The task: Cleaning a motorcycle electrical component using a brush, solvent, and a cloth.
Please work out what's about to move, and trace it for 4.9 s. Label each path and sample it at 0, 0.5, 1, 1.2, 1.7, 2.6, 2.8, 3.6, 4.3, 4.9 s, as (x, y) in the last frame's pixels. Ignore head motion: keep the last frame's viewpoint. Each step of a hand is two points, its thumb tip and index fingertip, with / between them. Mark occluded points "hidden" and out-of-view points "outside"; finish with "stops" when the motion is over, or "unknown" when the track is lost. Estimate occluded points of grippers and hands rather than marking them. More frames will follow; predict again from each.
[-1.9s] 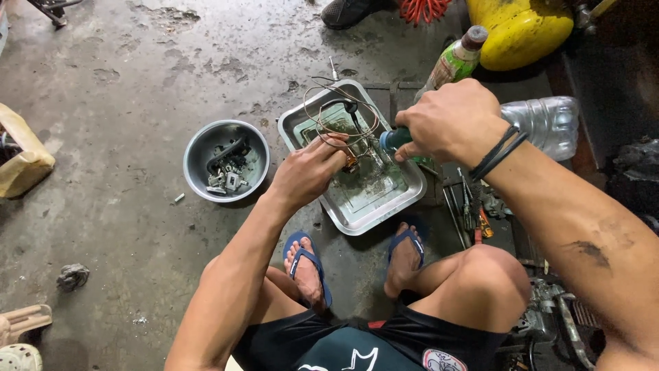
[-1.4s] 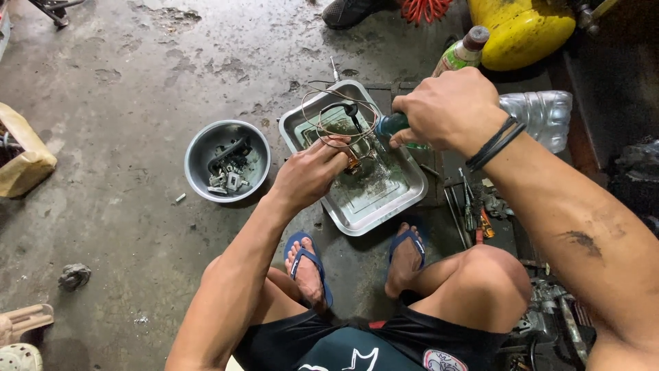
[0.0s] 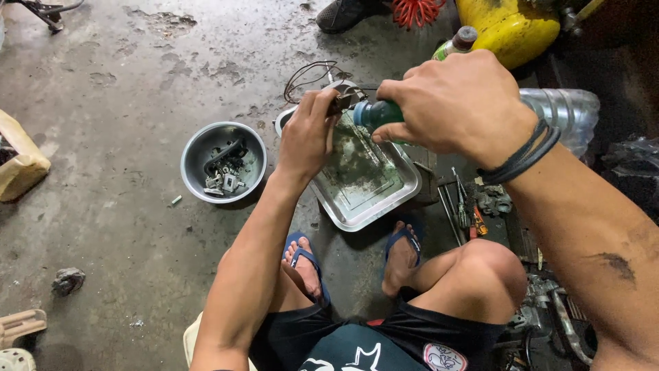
copper ignition coil with wires: (338, 103) (301, 95) (311, 103) (317, 107) (324, 104) (313, 95) (307, 91) (301, 112) (309, 118) (355, 164)
clear blue-capped bottle of green solvent: (489, 117) (475, 120) (452, 118) (458, 103) (436, 113) stops
left hand: (336, 115)/(334, 91) (304, 95)/(295, 81) (311, 103)/(305, 95) (316, 105)/(308, 95) (321, 100)/(322, 98) (319, 103)/(312, 86) (313, 100)/(304, 81) (302, 117)/(295, 97) (309, 119)/(307, 104) (368, 178)/(374, 157)
right hand: (384, 135)/(405, 96) (375, 136)/(395, 97) (448, 96)/(460, 60) (450, 93)/(475, 57) (424, 107)/(455, 79) (479, 106)/(495, 60) (490, 102)/(502, 61) (337, 97)/(343, 60) (510, 133)/(508, 142) (526, 168)/(538, 177)

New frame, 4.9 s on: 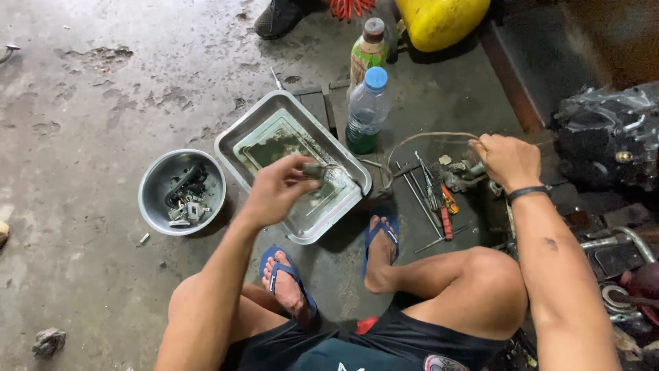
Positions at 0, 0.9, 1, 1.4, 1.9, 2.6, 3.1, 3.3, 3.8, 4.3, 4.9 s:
copper ignition coil with wires: (307, 173) (328, 165) (328, 165) (323, 161) (315, 167) (314, 162) (311, 158) (312, 159) (309, 159) (302, 158) (303, 167)
left hand: (315, 187)/(317, 165) (338, 178)/(333, 157) (340, 176)/(334, 156) (333, 163)/(330, 153) (313, 146)/(321, 157) (327, 165)/(320, 145) (321, 156)/(314, 138) (316, 153)/(314, 138) (321, 166)/(311, 134) (313, 165)/(303, 136) (310, 174)/(304, 147)
right hand: (475, 142)/(490, 149) (433, 176)/(449, 127) (442, 135)/(458, 110) (355, 162)/(356, 153) (345, 164)/(344, 157) (342, 167)/(343, 158) (334, 171)/(335, 159) (332, 173)/(333, 161) (334, 171)/(335, 160) (435, 132)/(436, 119) (496, 217)/(502, 217)

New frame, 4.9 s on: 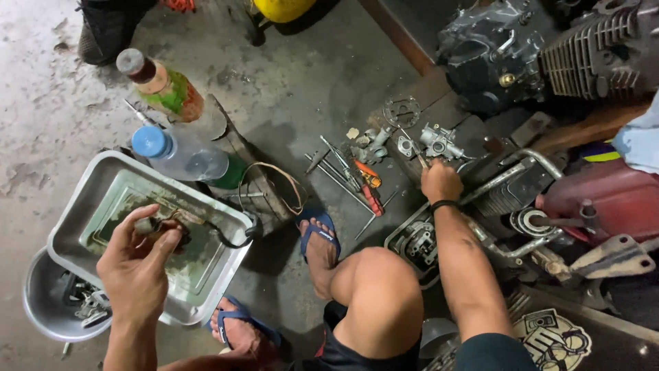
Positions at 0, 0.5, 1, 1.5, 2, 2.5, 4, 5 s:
copper ignition coil with wires: (162, 232) (149, 233) (148, 225) (167, 220) stops
small worn cleaning brush: (417, 153) (434, 138) (365, 163) (377, 139) (136, 238) (148, 236) (152, 246) (148, 225)
left hand: (174, 236)/(154, 207) (165, 234)/(142, 205) (172, 230)/(144, 207) (185, 220)/(158, 202) (180, 222)/(161, 198) (175, 229)/(160, 204) stops
right hand: (426, 171)/(433, 168) (443, 153)/(443, 153) (386, 169)/(391, 175) (409, 132)/(406, 124) (195, 202)/(200, 204) (197, 202)/(204, 198) (200, 210)/(209, 201) (205, 202)/(210, 196)

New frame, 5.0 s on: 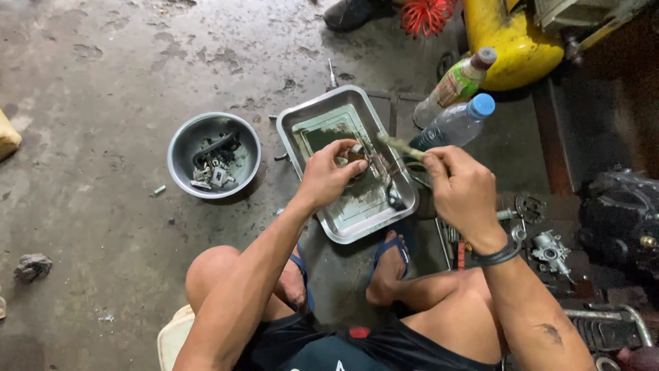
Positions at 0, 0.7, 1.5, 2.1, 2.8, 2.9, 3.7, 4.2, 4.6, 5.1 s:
small worn cleaning brush: (405, 148) (386, 184) (391, 169) (394, 174) (382, 178) (388, 173) (379, 176) (399, 164) (383, 175) (410, 157)
left hand: (363, 167)/(355, 147) (361, 159)/(354, 151) (361, 160)/(355, 150) (365, 151)/(359, 141) (360, 152)/(361, 140) (359, 152)/(360, 140) (363, 151)/(363, 139) (363, 156)/(360, 145) (371, 154)/(365, 142) (366, 149)/(361, 139)
right hand: (425, 161)/(423, 160) (415, 182)/(415, 184) (418, 176)/(417, 179) (424, 174)/(421, 177) (411, 177)/(411, 178) (415, 175)/(417, 175) (408, 170)/(412, 170) (418, 166)/(425, 167) (413, 168)/(420, 169) (430, 161)/(434, 163)

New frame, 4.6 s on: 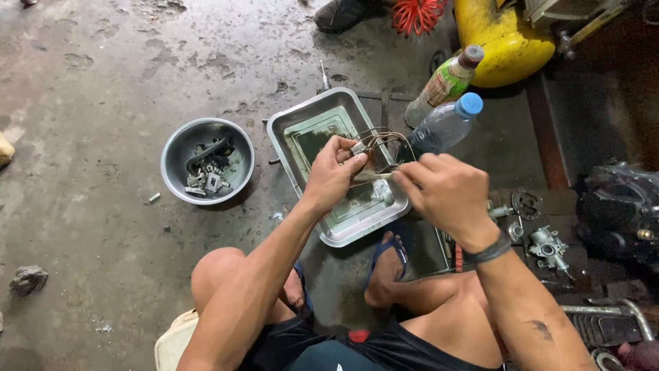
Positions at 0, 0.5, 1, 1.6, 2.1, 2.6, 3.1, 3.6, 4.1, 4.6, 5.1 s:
copper ignition coil with wires: (359, 162) (361, 157) (359, 153) (360, 153) (357, 149) (359, 145) (361, 141) (358, 134) stops
small worn cleaning brush: (378, 176) (404, 157) (407, 162) (402, 157) (395, 166) (388, 171) (414, 158) (410, 142) (397, 151) (396, 133) (396, 145)
left hand: (365, 156)/(360, 144) (361, 151)/(356, 141) (354, 143)/(351, 135) (355, 144)/(350, 134) (356, 140)/(350, 132) (365, 139)/(351, 136) (368, 134)/(352, 121) (365, 123)/(354, 120) stops
right hand: (407, 168)/(414, 170) (425, 161)/(429, 163) (425, 161)/(426, 164) (419, 160)/(424, 162) (417, 162)/(419, 164) (414, 166)/(418, 168) (445, 159)/(445, 158) (423, 168)/(414, 162) (415, 173)/(405, 168) (416, 158)/(406, 151) (417, 165)/(409, 159)

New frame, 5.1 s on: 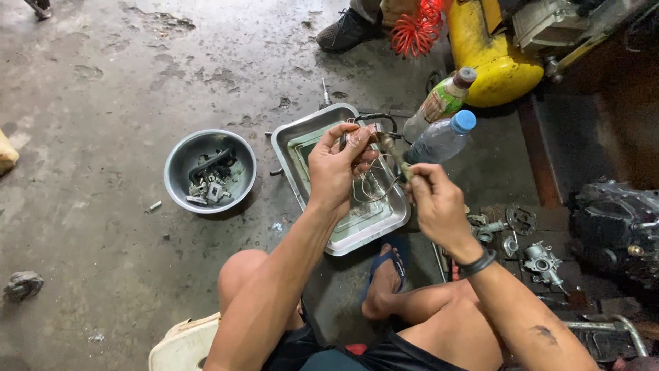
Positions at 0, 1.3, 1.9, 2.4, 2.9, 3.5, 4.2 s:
copper ignition coil with wires: (359, 141) (360, 154) (356, 159) (356, 158) (357, 158) (362, 171) (360, 172)
small worn cleaning brush: (395, 156) (406, 170) (391, 169) (390, 174) (384, 177) (405, 154) (396, 170)
left hand: (364, 130)/(356, 128) (356, 139)/(360, 123) (353, 135)/(353, 136) (353, 135)/(351, 135) (352, 135)/(350, 136) (329, 140)/(364, 131) (350, 152)/(370, 145)
right hand: (416, 175)/(408, 169) (428, 174)/(419, 174) (412, 176)/(421, 176) (412, 177)/(421, 179) (412, 181)/(421, 183) (430, 157)/(438, 162) (413, 169)/(428, 174)

